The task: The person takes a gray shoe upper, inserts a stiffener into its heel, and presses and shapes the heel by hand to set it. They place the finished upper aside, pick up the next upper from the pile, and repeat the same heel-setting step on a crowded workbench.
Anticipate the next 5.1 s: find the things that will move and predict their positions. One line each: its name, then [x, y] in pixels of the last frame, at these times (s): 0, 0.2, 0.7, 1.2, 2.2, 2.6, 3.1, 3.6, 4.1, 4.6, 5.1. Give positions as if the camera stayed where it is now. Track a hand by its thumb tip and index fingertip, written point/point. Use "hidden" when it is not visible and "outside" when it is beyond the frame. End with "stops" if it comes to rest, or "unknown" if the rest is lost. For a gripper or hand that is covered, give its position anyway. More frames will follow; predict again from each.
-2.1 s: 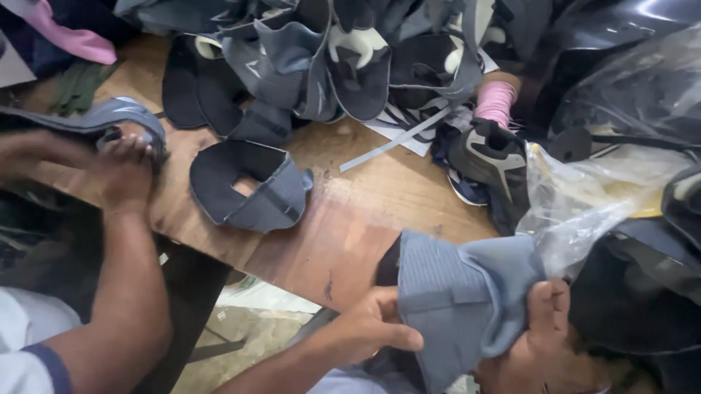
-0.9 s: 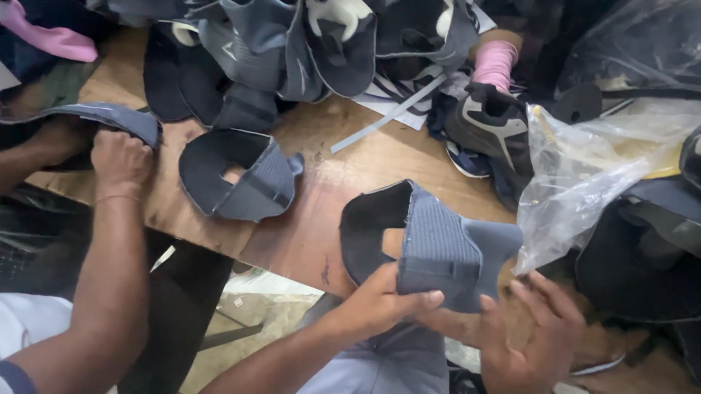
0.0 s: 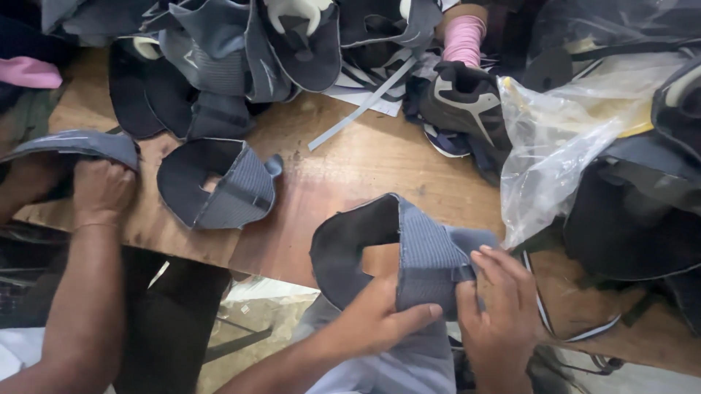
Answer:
gray shoe upper with white logo: [403, 257] [402, 254] [416, 271] [421, 269] [419, 261] [415, 245] [355, 177] [403, 207] [424, 203] [410, 217] [426, 187]
left hand: [435, 312]/[446, 284] [434, 310]/[447, 282] [419, 293]/[440, 273] [415, 300]/[435, 272] [415, 298]/[432, 272] [415, 283]/[430, 270] [405, 263]/[416, 218] [401, 248]/[395, 217] [402, 227]/[404, 217] [404, 253]/[407, 230] [411, 248]/[405, 231]
right hand: [468, 278]/[478, 255] [474, 276]/[479, 257] [469, 277]/[480, 266] [469, 284]/[485, 274] [482, 280]/[491, 275] [491, 279]/[494, 264] [452, 285]/[458, 268] [421, 242]/[423, 234] [420, 232]/[425, 225] [415, 234]/[421, 236] [411, 213]/[420, 212]

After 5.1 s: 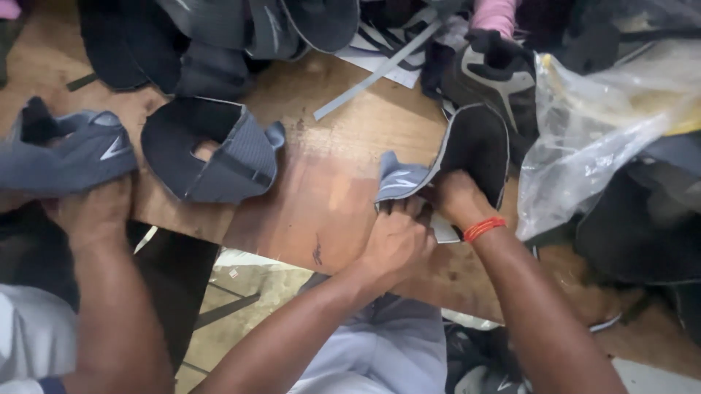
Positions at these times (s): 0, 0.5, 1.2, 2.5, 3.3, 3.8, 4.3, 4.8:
gray shoe upper with white logo: [449, 166] [430, 186] [431, 196] [445, 175] [408, 178] [441, 193] [436, 226] [446, 220]
left hand: [431, 234]/[425, 214] [430, 234]/[434, 209] [431, 224]/[448, 191] [408, 196]/[415, 196] [397, 224]/[404, 201] [421, 208]/[423, 212] [437, 235]/[446, 224] [409, 276]/[416, 271]
right hand: [427, 191]/[436, 190] [430, 208]/[428, 209] [430, 209]/[425, 187] [434, 233]/[429, 206] [413, 229]/[410, 215] [432, 230]/[430, 214] [437, 245]/[430, 212] [437, 237]/[444, 211]

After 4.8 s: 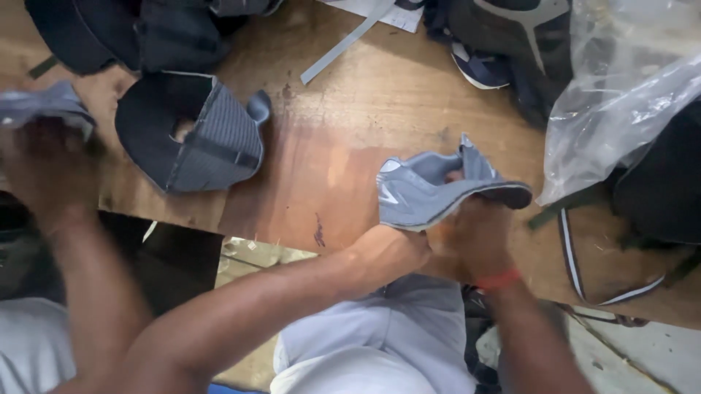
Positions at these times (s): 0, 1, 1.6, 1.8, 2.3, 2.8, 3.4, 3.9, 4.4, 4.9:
gray shoe upper with white logo: [444, 188] [451, 173] [378, 154] [372, 150] [481, 154] [394, 154] [405, 158] [388, 162] [386, 156] [389, 166]
left hand: [404, 250]/[412, 243] [415, 236]/[411, 228] [388, 175]/[402, 154] [398, 170]/[407, 151] [417, 280]/[424, 275] [399, 176]/[410, 167] [421, 174]/[416, 169] [400, 159]/[404, 143] [400, 170]/[407, 135] [396, 183]/[404, 146]
right hand: [432, 208]/[440, 179] [437, 206]/[433, 170] [416, 170]/[419, 163] [412, 174]/[415, 164] [436, 183]/[440, 165] [419, 175]/[437, 172] [440, 175]/[446, 176] [423, 181]/[422, 175] [417, 188]/[416, 173] [417, 195]/[419, 186]

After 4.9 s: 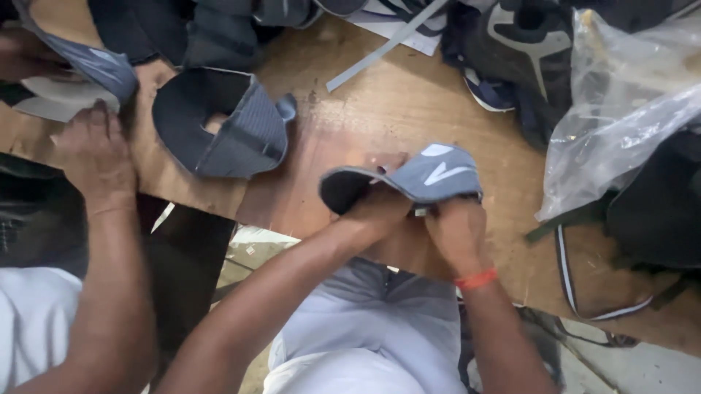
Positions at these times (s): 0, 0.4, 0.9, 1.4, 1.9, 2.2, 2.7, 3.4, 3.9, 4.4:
gray shoe upper with white logo: [407, 181] [438, 192] [415, 187] [433, 183] [417, 188] [410, 179] [412, 178] [418, 170] [421, 194] [426, 176]
left hand: [413, 197]/[423, 163] [441, 194]/[444, 170] [430, 183]/[432, 172] [443, 186]/[453, 169] [411, 205]/[425, 172] [418, 195]/[427, 177] [412, 198]/[423, 174] [417, 180]/[424, 171] [416, 227]/[423, 215] [415, 241]/[418, 230]
right hand: [431, 210]/[434, 201] [456, 208]/[461, 200] [441, 218]/[441, 198] [449, 219]/[448, 201] [406, 245]/[427, 209] [387, 244]/[414, 196] [391, 237]/[416, 194] [422, 216]/[428, 197] [434, 204]/[437, 187] [428, 207]/[425, 190]

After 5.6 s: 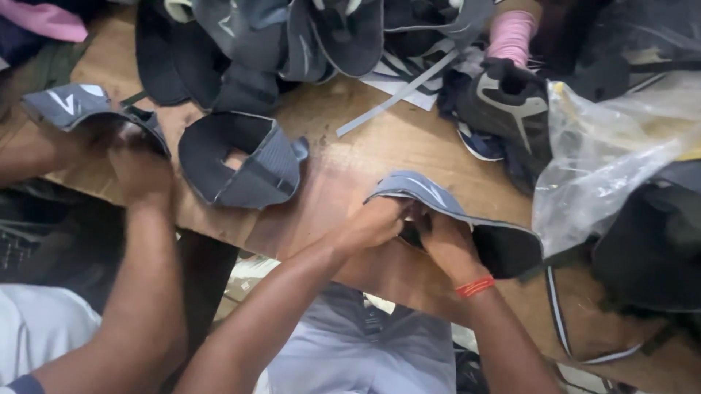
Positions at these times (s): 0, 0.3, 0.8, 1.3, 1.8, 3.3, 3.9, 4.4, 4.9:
gray shoe upper with white logo: [449, 217] [445, 221] [444, 221] [450, 216] [454, 218] [447, 233] [461, 232] [445, 226] [454, 218]
left hand: [409, 215]/[427, 212] [403, 212]/[420, 191] [405, 215]/[421, 194] [405, 219]/[422, 202] [403, 229]/[409, 219] [429, 277]/[433, 238] [421, 299]/[429, 247] [422, 307]/[417, 266] [418, 302]/[416, 258]
right hand: [414, 217]/[426, 197] [434, 218]/[438, 201] [430, 224]/[430, 207] [416, 212]/[436, 186] [429, 217]/[439, 189] [427, 278]/[431, 260] [434, 239]/[429, 219] [410, 243]/[403, 227] [422, 239]/[405, 226]

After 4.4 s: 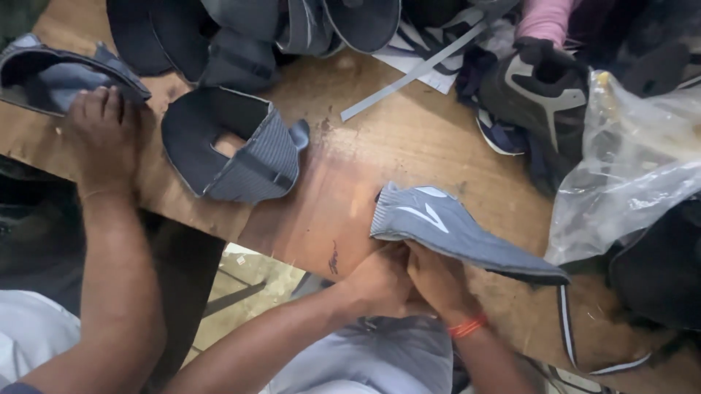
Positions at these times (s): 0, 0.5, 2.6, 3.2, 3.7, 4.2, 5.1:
gray shoe upper with white logo: [363, 19] [363, 19] [363, 19] outside [436, 269] [456, 353] outside
left hand: [430, 318]/[426, 271] [427, 315]/[426, 265] [434, 114]/[413, 118] outside [460, 244]/[449, 230] [457, 284]/[463, 232] [434, 200]/[429, 182]
right hand: [420, 248]/[414, 229] [432, 242]/[415, 225] [431, 284]/[437, 267] [406, 244]/[414, 223] [431, 282]/[436, 262] [494, 295]/[492, 268] [529, 292]/[535, 247]

